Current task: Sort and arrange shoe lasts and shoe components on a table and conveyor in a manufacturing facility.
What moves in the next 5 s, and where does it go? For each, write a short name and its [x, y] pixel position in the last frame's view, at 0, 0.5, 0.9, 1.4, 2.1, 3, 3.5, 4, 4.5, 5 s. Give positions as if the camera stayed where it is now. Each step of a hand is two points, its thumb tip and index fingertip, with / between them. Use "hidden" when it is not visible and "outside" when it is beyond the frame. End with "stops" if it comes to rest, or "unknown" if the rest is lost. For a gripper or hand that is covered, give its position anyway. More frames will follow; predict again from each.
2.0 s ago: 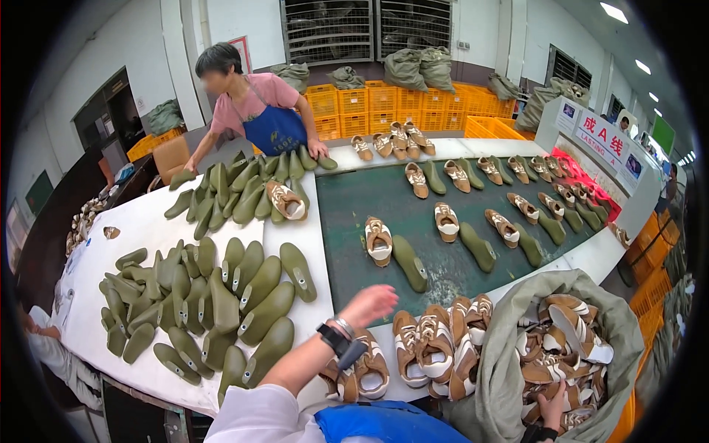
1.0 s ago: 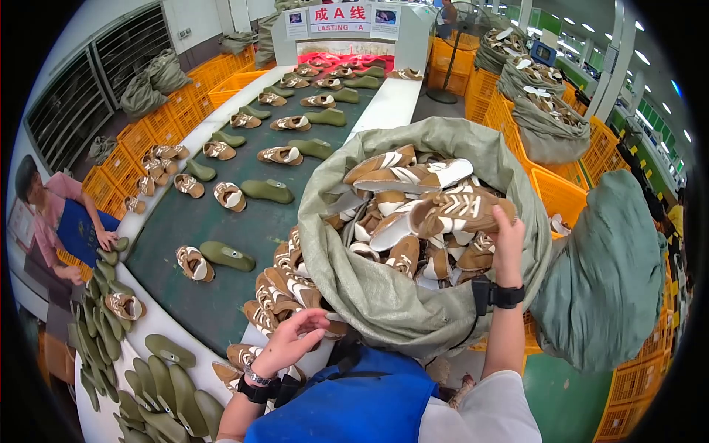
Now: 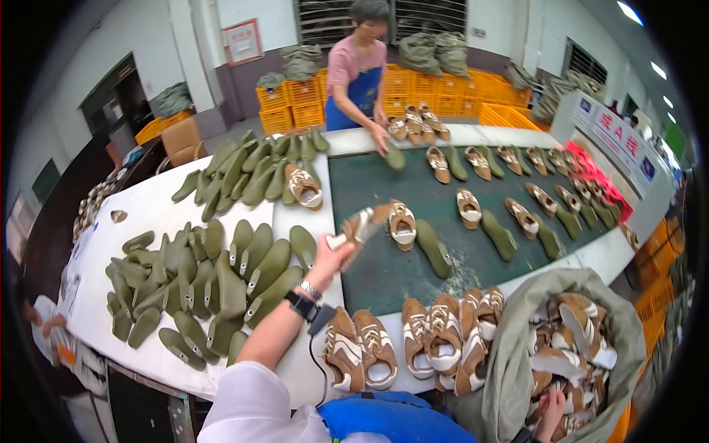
brown and white shoe upper: [361, 228] [271, 224] stops
brown and white shoe upper: hidden hidden [550, 382] [554, 396] [535, 341] [439, 333] [395, 346] [484, 284] [490, 287] [501, 290]
olive green shoe last: [277, 337] [277, 337] [277, 337] [277, 337] [277, 337] [277, 337] [277, 337] [275, 340] [330, 288] [383, 248]
left hand: [352, 246]/[337, 237] [389, 326]/[395, 309] [414, 394]/[435, 376] [420, 398]/[441, 382] [474, 406]/[503, 371] [407, 281]/[407, 269] [336, 309]/[344, 311] [272, 355]/[260, 341] [314, 289]/[320, 290] [380, 265]/[371, 245]
right hand: [553, 390]/[549, 394] [542, 383]/[548, 380] [533, 395]/[552, 389] [545, 403]/[556, 401] [527, 389]/[526, 359] [454, 349]/[424, 355] [452, 356]/[444, 350] [502, 303]/[500, 302] [504, 314]/[500, 307] [507, 326]/[502, 328]

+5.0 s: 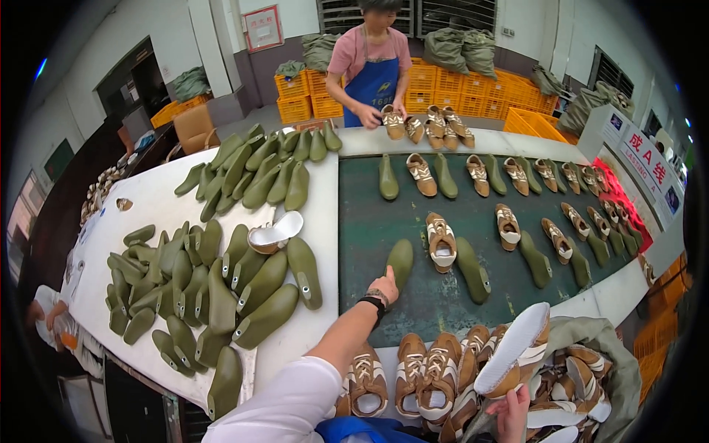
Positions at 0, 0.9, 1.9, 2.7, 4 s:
brown and white shoe upper: [515, 351] [365, 232] [478, 311] stops
olive green shoe last: [398, 269] [413, 273] stops
left hand: [391, 288]/[384, 265] [305, 384]/[307, 368] [332, 396]/[339, 374] [383, 433]/[408, 418] [391, 435]/[414, 421]
right hand: [512, 389]/[506, 389] [370, 258]/[370, 254] [460, 323]/[460, 299] unknown

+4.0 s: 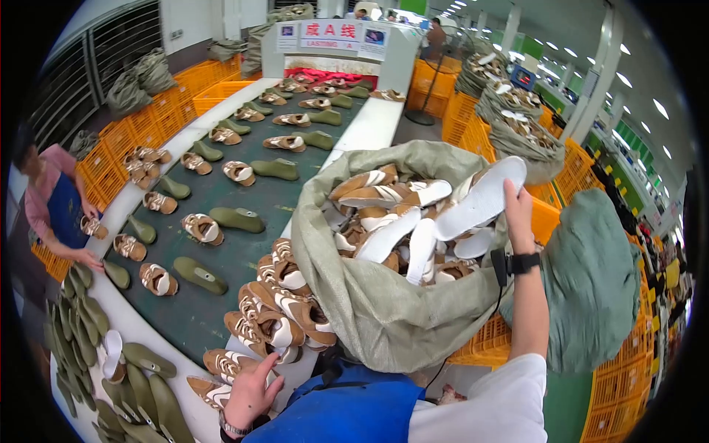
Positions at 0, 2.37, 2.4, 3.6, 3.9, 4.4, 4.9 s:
bunch of brown shoe uppers: [480, 199] [462, 275] [460, 273] [312, 287] [314, 280] [295, 300] [265, 323]
left hand: [282, 381]/[275, 356] [290, 371]/[288, 350] [293, 370]/[290, 349] [305, 310]/[296, 287] [294, 310]/[272, 286] [285, 320]/[271, 296] [256, 345]/[236, 316]
right hand: [505, 183]/[502, 184] [468, 271]/[470, 265] [470, 265]/[471, 265] [405, 290]/[411, 296] [339, 357]/[351, 350] [380, 290]/[368, 281] [482, 232]/[484, 213]

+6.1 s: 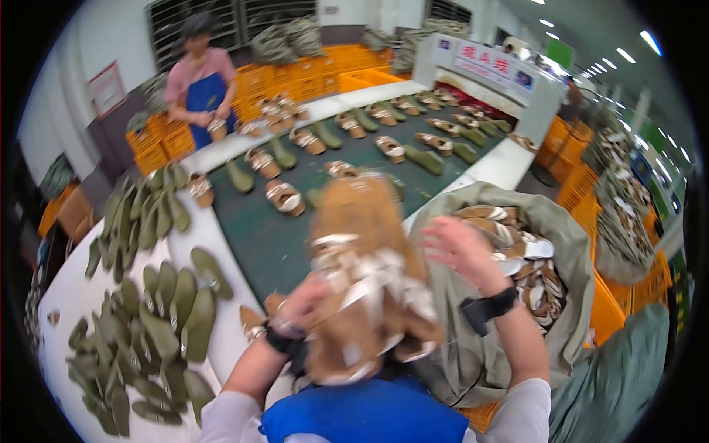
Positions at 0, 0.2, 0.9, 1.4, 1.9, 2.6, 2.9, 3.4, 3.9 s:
olive green shoe last: [212, 272] [212, 272] [212, 272] [212, 272] [212, 272] [265, 242] [286, 230] [291, 221] [291, 221]
bunch of brown shoe uppers: [363, 277] [355, 291] [307, 284] [161, 228] [168, 229] [170, 235] stops
brown and white shoe upper: [391, 252] [391, 252] [391, 252] [391, 252] [391, 252] [391, 252] [391, 252] [390, 256] [368, 245]
left hand: [325, 281]/[348, 271] [335, 288]/[351, 288] [279, 293]/[299, 289] [169, 240]/[162, 224] [177, 246]/[169, 226] [281, 252]/[277, 243] [299, 234]/[290, 227] [314, 331]/[317, 308] [322, 316]/[321, 293]
right hand: [448, 227]/[434, 223] [378, 287]/[368, 281] [336, 246]/[328, 223] [343, 238]/[338, 231] [371, 264]/[368, 261] [417, 323]/[412, 317] [429, 334]/[427, 326] [392, 278]/[390, 262] [408, 257]/[394, 245]

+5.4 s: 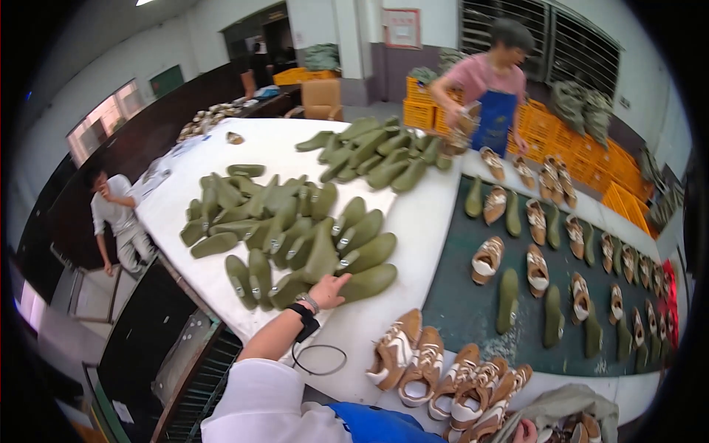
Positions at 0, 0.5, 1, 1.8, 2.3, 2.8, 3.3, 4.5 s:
olive green shoe last: [363, 284] [375, 292] [436, 278] [463, 298] [479, 301] stops
brown and white shoe upper: [496, 401] [496, 401] [496, 401] [496, 401] [496, 401] [510, 415] [502, 379] [475, 266]
left hand: [343, 298]/[349, 276] [355, 310]/[352, 294] [431, 292]/[444, 268] [453, 347]/[465, 325] [362, 314]/[363, 297] [425, 423]/[445, 410] [460, 435]/[489, 390] [452, 268]/[454, 269]
right hand: [522, 426]/[525, 421] [519, 431]/[521, 425] [517, 429]/[518, 425] [524, 430]/[527, 425] [499, 440]/[506, 431] outside/[513, 434] [486, 433]/[504, 420] outside

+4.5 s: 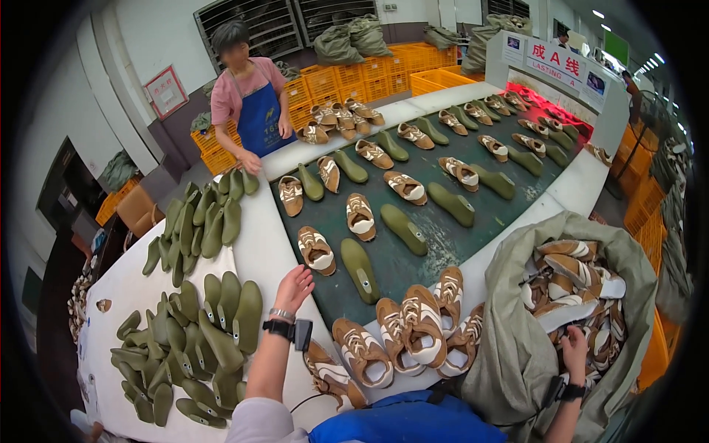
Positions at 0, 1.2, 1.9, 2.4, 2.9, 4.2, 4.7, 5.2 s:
brown and white shoe upper: [565, 315] [566, 290] [469, 334] [464, 339] [466, 346] [460, 348] [470, 358] [434, 339]
brown and white shoe upper: hidden hidden hidden [585, 386] [573, 383] [629, 374] [517, 380] [475, 378]
left hand: [299, 268]/[304, 266] [441, 373]/[450, 362] [442, 357]/[449, 326] [435, 371]/[439, 327] [434, 379]/[438, 328] [430, 381]/[435, 341] [447, 381]/[456, 337] [417, 356]/[433, 344]
right hand: [565, 339]/[571, 329] [571, 291]/[575, 287] [546, 358]/[548, 351] [532, 370]/[532, 360] [583, 392]/[587, 380] [620, 390]/[627, 377] [517, 370]/[527, 371] [478, 372]/[485, 367]

